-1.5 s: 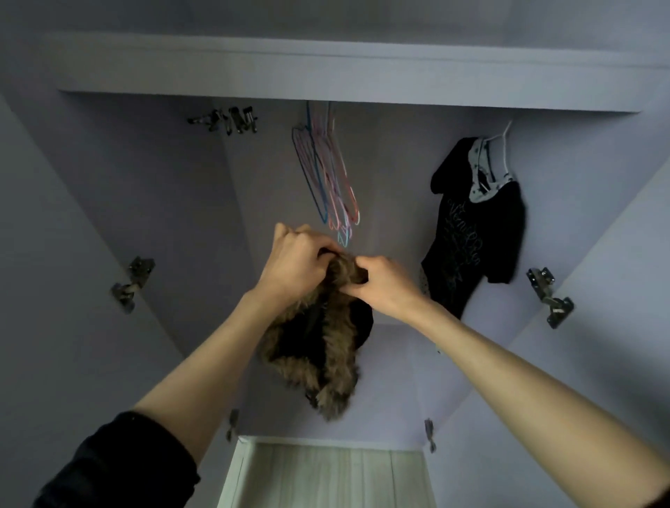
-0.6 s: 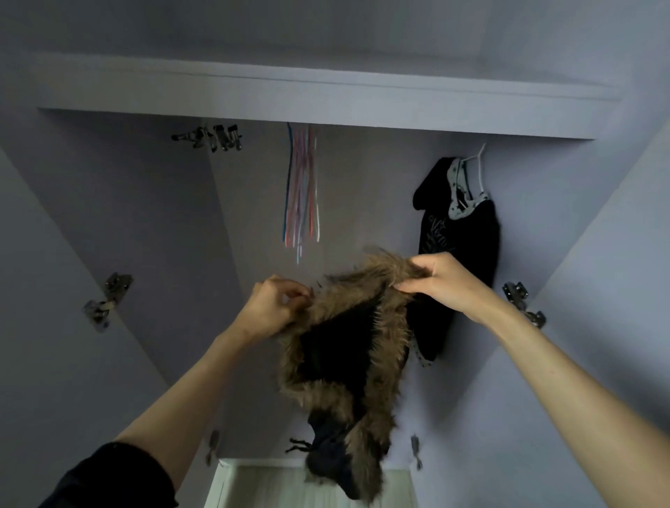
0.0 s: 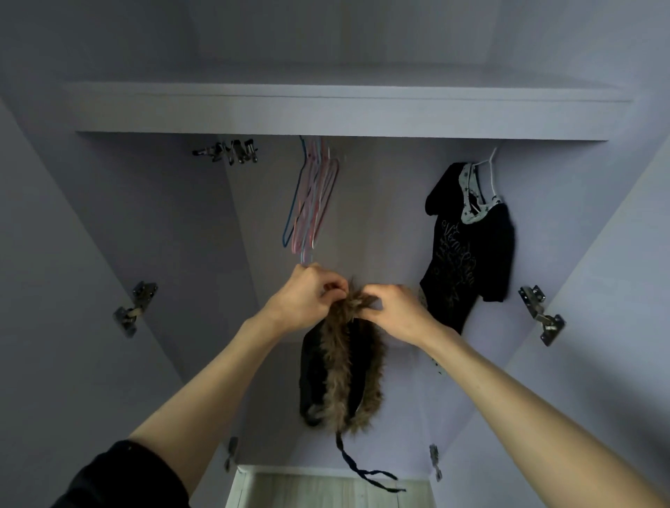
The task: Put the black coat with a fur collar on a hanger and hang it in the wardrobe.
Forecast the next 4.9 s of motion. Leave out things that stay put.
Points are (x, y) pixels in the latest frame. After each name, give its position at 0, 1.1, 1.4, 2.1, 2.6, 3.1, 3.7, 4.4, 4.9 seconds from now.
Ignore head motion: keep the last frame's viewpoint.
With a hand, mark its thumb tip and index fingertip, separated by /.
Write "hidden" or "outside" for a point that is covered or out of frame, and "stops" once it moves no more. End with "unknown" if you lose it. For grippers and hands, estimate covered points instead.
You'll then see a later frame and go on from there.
black coat with fur collar: (343, 361) (311, 348) (309, 330) (211, 340) (236, 323) (278, 324) (304, 366) (302, 339) (305, 350)
white wire hanger: (334, 206) (334, 206) (334, 206) (302, 176) (310, 181) (352, 216) (418, 299) (375, 265) (327, 273)
left hand: (343, 287)/(344, 289) (281, 307)/(275, 314) (255, 286)/(258, 283) (194, 264)/(195, 264) (212, 267)/(211, 264) (252, 269)/(254, 268) (281, 292)/(281, 291) (280, 273)/(286, 271) (271, 257)/(279, 260)
right hand: (350, 309)/(357, 304) (303, 260)/(301, 259) (322, 263)/(325, 264) (281, 194)/(290, 208) (316, 206)/(309, 200) (359, 246)/(358, 235) (429, 281)/(420, 294) (402, 269)/(403, 297) (358, 269)/(368, 294)

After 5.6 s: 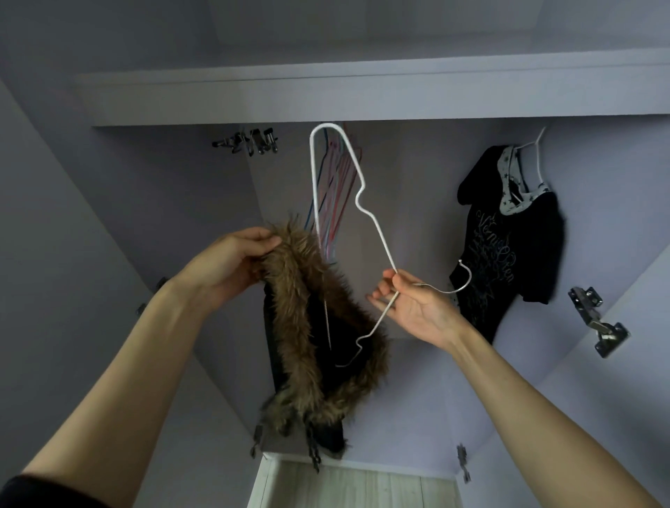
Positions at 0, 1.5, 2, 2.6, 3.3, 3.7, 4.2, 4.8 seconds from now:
black coat with fur collar: (316, 340) (337, 366) (301, 366) (303, 350) (297, 325) (301, 332) (304, 336) (332, 357)
white wire hanger: (354, 262) (354, 283) (312, 287) (283, 294) (276, 256) (263, 272) (309, 250) (354, 281)
left hand: (282, 244)/(282, 249) (310, 262)/(317, 258) (255, 271)/(272, 263) (230, 299)/(248, 290) (209, 269)/(231, 255) (188, 290)/(214, 266) (237, 257)/(255, 239) (292, 272)/(281, 243)
right hand: (388, 283)/(381, 279) (330, 265)/(330, 270) (385, 306)/(401, 307) (388, 261)/(385, 260) (405, 277)/(407, 282) (454, 242)/(447, 238) (389, 262)/(385, 238) (351, 258)/(352, 274)

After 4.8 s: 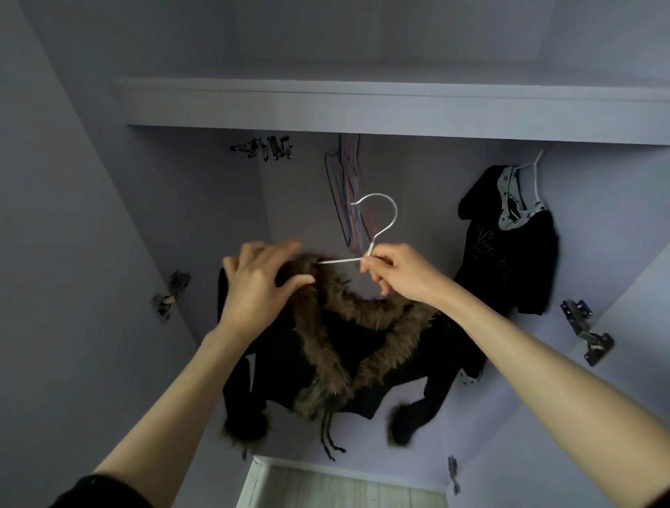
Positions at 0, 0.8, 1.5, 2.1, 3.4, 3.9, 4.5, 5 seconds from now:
black coat with fur collar: (340, 351) (382, 346) (419, 376) (501, 368) (498, 259) (508, 264) (518, 267) (512, 261)
white wire hanger: (363, 281) (428, 277) (422, 303) (486, 279) (519, 183) (526, 175) (538, 174) (538, 174)
left hand: (306, 269)/(296, 243) (269, 262)/(275, 259) (358, 281)/(362, 277) (421, 230)/(434, 196) (409, 173)/(449, 129) (407, 175)/(449, 127) (419, 232)/(437, 185) (435, 383)/(441, 365)
right hand: (362, 259)/(362, 274) (425, 245)/(422, 258) (424, 270)/(409, 285) (482, 270)/(462, 264) (515, 167)/(516, 158) (527, 193)/(527, 168) (488, 232)/(488, 207) (491, 407)/(486, 396)

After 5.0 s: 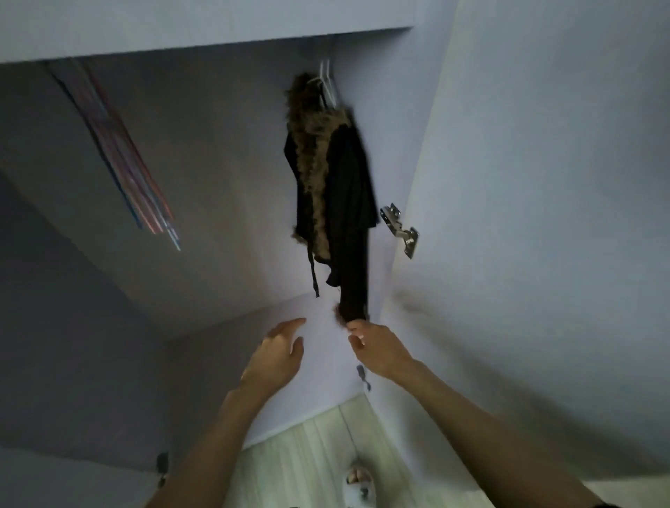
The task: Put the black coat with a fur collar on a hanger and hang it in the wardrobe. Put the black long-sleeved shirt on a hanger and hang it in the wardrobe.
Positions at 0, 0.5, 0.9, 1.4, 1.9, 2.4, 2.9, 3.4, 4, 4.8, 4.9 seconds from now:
left hand: (297, 337)/(301, 315) outside outside unknown
right hand: (351, 334)/(348, 324) outside unknown

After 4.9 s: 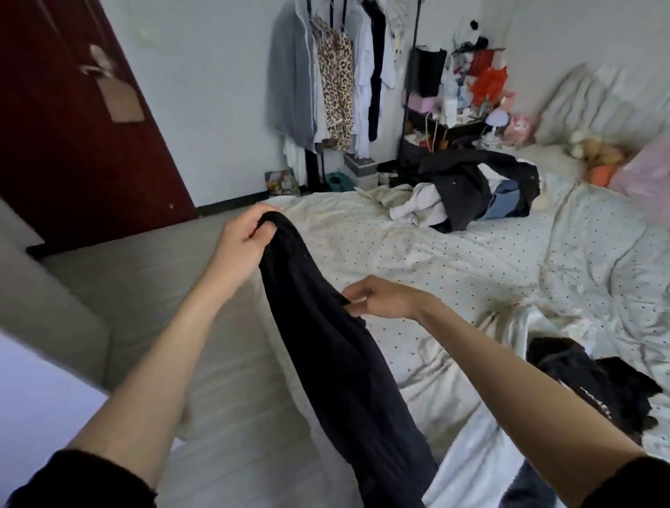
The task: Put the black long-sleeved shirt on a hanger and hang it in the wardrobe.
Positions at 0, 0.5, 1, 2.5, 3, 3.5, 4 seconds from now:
black long-sleeved shirt: (340, 361) (119, 426) outside outside outside outside outside
left hand: (271, 223)/(287, 220) outside outside unknown
right hand: (346, 314)/(355, 319) (109, 340)/(125, 336) outside outside outside outside unknown

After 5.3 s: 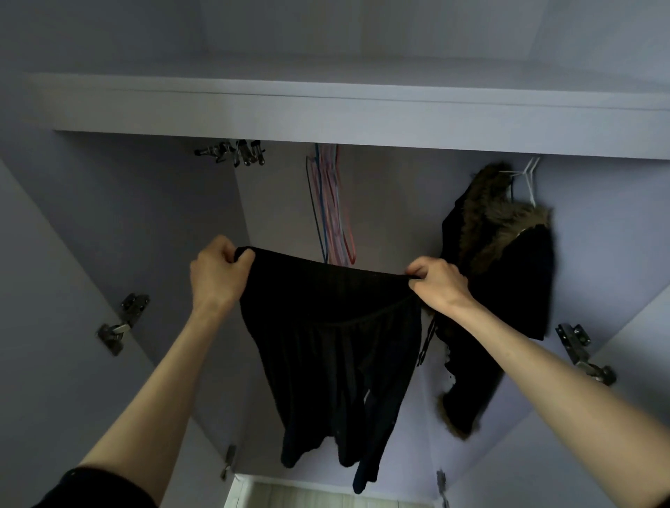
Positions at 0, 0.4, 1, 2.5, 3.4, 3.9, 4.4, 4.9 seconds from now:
black long-sleeved shirt: (330, 356) (313, 352) (247, 370) (303, 421) (321, 400) (325, 399) (327, 397) (296, 372)
coral pink hanger: (347, 220) (347, 220) (341, 212) (402, 352) (400, 290) (362, 339) (337, 324) (321, 297)
left hand: (242, 250)/(233, 261) (240, 283)/(248, 286) (242, 261)/(248, 266) (273, 325)/(283, 326) (313, 313)/(319, 315) (259, 314)/(268, 313) (287, 321)/(283, 328) (244, 290)/(251, 286)
right hand: (409, 279)/(403, 273) (370, 277)/(382, 286) (345, 228)/(335, 228) (428, 339)/(417, 334) (429, 313)/(426, 314) (381, 318)/(369, 325) (339, 287)/(339, 304) (385, 317)/(377, 301)

